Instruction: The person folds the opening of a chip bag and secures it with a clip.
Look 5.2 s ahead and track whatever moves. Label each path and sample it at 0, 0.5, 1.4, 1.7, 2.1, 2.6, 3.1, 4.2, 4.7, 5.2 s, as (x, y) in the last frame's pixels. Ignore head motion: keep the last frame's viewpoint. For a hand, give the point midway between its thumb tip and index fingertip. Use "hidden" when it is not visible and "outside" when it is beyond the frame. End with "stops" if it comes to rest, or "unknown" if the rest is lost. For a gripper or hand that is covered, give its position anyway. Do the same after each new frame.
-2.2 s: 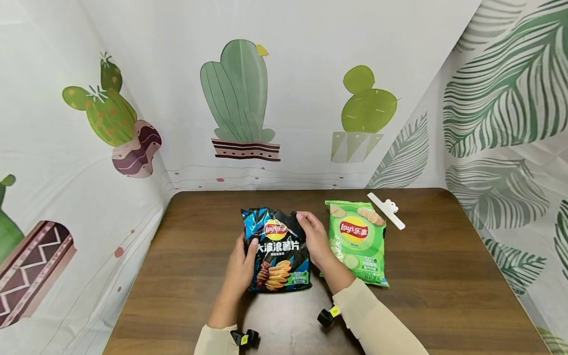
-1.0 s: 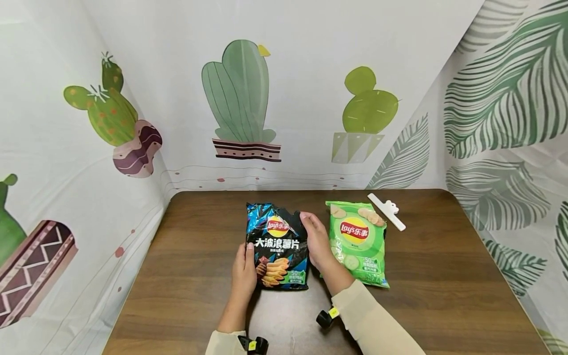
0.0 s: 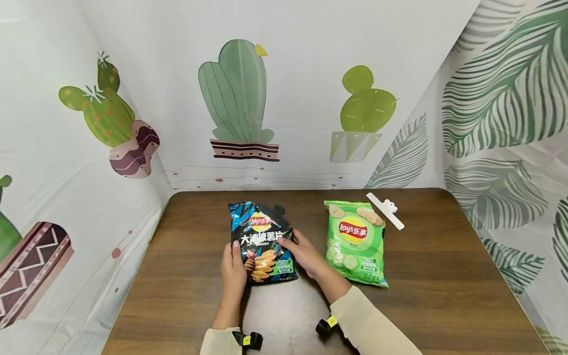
black and blue chip bag with black clip: (263, 244) (254, 240) stops
left hand: (239, 244) (230, 241) (230, 232) (233, 235) (235, 236) (236, 237) (236, 236) (233, 236) (227, 236) (232, 234)
right hand: (282, 234) (280, 243) (279, 244) (279, 244) (280, 244) (280, 246) (279, 247) (280, 247) (282, 241) (285, 236)

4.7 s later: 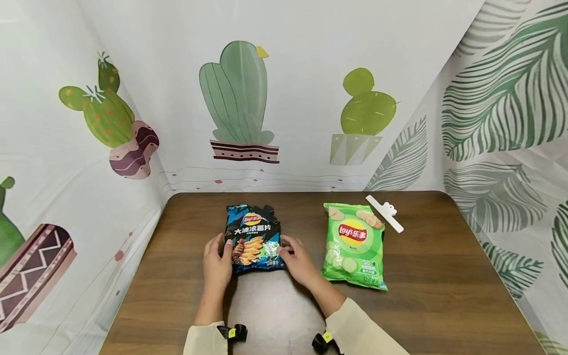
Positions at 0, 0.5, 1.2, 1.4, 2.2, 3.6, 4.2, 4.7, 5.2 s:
left hand: (226, 238) (231, 236) (243, 232) (250, 232) (266, 230) (283, 230) (295, 233) (302, 236) (306, 240)
right hand: (281, 243) (284, 238) (291, 232) (294, 230) (306, 225) (333, 218) (348, 215) (361, 215) (371, 217)

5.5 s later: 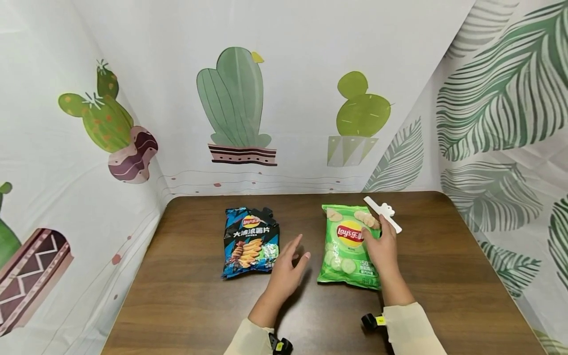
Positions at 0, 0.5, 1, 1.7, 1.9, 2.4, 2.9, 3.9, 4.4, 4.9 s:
green Lay's chip bag: (351, 246) (352, 246) (351, 246) (348, 246) (346, 246) (343, 246) (337, 244) (331, 242) (326, 241) (320, 244)
left hand: (308, 244) (310, 246) (313, 250) (318, 253) (318, 253) (319, 253) (318, 252) (314, 249) (296, 235) (281, 219)
right hand: (377, 221) (380, 226) (379, 227) (376, 229) (375, 228) (370, 225) (363, 224) (356, 218) (350, 216) (342, 216)

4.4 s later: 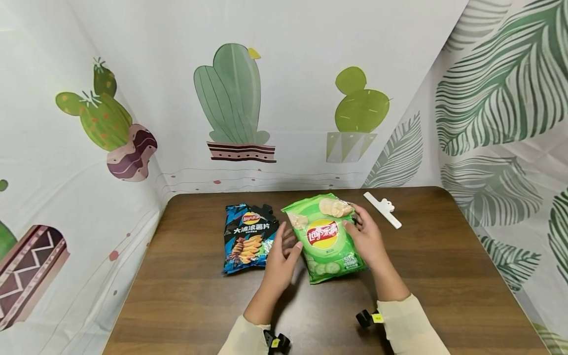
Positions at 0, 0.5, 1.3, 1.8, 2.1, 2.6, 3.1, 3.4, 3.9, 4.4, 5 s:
green Lay's chip bag: (325, 238) (319, 240) (317, 248) (314, 252) stops
left hand: (295, 231) (280, 215) (299, 205) (302, 205) (303, 209) (299, 207) (297, 207) (298, 209) stops
right hand: (349, 212) (341, 213) (333, 218) (328, 221) (329, 221) (331, 229) (333, 228) (334, 226) (337, 226) (335, 229) (333, 231)

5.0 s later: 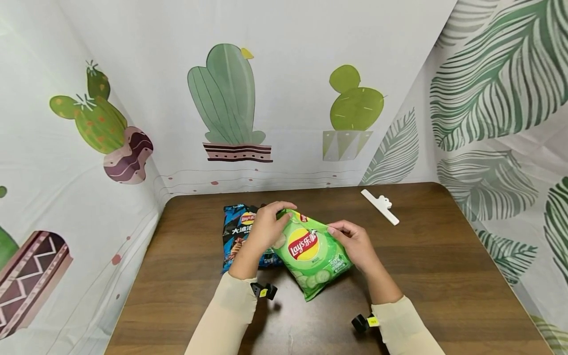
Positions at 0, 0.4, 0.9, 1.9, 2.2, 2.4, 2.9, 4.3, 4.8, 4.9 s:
right hand: (330, 229) (329, 231) (328, 234) (332, 228) (339, 225) (345, 223) (357, 217) (383, 211) (389, 209) (390, 208)

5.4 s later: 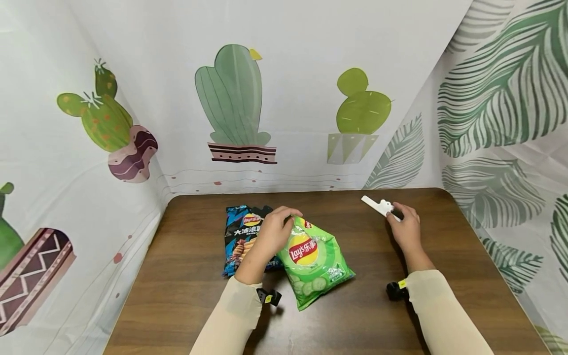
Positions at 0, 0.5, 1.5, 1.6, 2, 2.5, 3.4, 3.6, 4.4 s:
white bag clip: (381, 208) (381, 207) (380, 208) (380, 208) (381, 209) (379, 211) (379, 214) (378, 215) (373, 218)
right hand: (395, 209) (394, 208) (389, 209) (390, 209) (392, 209) (393, 209) (389, 210) (387, 210) (380, 213)

